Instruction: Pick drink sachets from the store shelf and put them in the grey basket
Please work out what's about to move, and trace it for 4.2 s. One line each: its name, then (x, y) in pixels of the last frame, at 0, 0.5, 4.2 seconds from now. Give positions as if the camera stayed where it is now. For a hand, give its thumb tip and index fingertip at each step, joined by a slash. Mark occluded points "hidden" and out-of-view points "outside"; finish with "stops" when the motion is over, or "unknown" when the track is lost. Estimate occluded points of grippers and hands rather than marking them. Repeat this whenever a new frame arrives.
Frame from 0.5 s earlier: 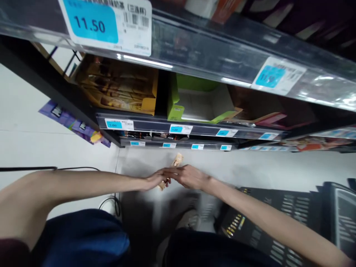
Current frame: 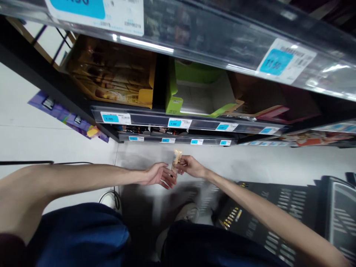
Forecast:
tan drink sachet: (176, 163) (220, 136) hidden
right hand: (174, 167)/(174, 167) (217, 142)/(221, 142) (254, 190)/(253, 198)

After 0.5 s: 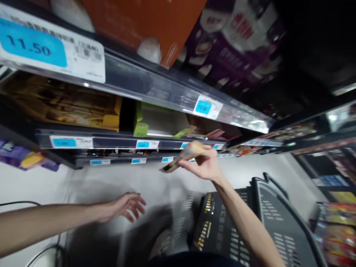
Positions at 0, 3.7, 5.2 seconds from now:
yellow drink sachet: hidden (223, 192) (150, 199)
right hand: (179, 163)/(183, 163) (212, 202)/(214, 210) (136, 202)/(141, 199)

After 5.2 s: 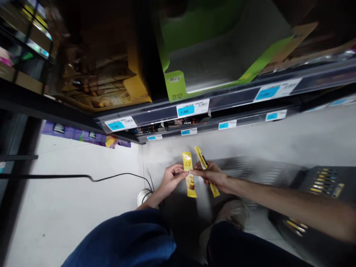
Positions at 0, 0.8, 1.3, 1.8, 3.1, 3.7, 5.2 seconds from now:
yellow drink sachet: hidden (179, 157) (199, 182) (182, 175) (176, 175) (179, 176) (179, 188)
yellow drink sachet: (207, 171) (198, 173) (196, 178) (197, 179) (196, 182) (198, 171) (210, 178)
left hand: (190, 174)/(188, 170) (184, 166)/(181, 163) (189, 171)/(183, 171) (192, 176)/(186, 175) (190, 172)/(184, 173) (186, 166)/(186, 164) (191, 186)/(194, 183)
right hand: (191, 173)/(196, 170) (194, 168)/(195, 170) (195, 179)/(195, 176) (195, 181)/(196, 177) (193, 181)/(196, 180) (197, 170)/(200, 168) (193, 177)/(198, 171)

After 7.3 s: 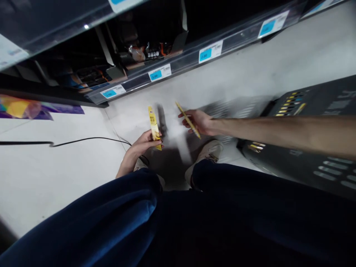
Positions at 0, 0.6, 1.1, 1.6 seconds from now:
yellow drink sachet: (155, 128) (157, 127) (159, 134) (143, 141)
yellow drink sachet: (188, 120) (176, 122) (166, 132) (149, 124)
left hand: (162, 143)/(162, 134) (161, 136)/(165, 137) (162, 139)/(165, 135) (155, 152)/(154, 131)
right hand: (182, 113)/(181, 118) (176, 130)/(183, 125) (164, 138)/(163, 138) (155, 146)/(148, 145)

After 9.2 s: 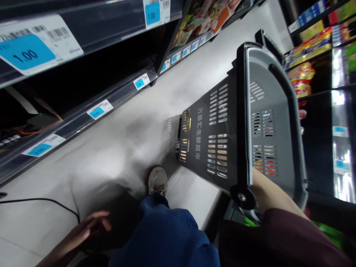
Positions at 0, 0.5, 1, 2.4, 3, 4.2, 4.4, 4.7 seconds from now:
yellow drink sachet: hidden hidden hidden (41, 206) (85, 184) (63, 175) (49, 176) (49, 180)
yellow drink sachet: hidden hidden (202, 82) (84, 144) (95, 137) (74, 175) (72, 180) (77, 189)
yellow drink sachet: hidden hidden hidden (101, 164) (116, 153) (109, 184) (111, 179) (118, 176)

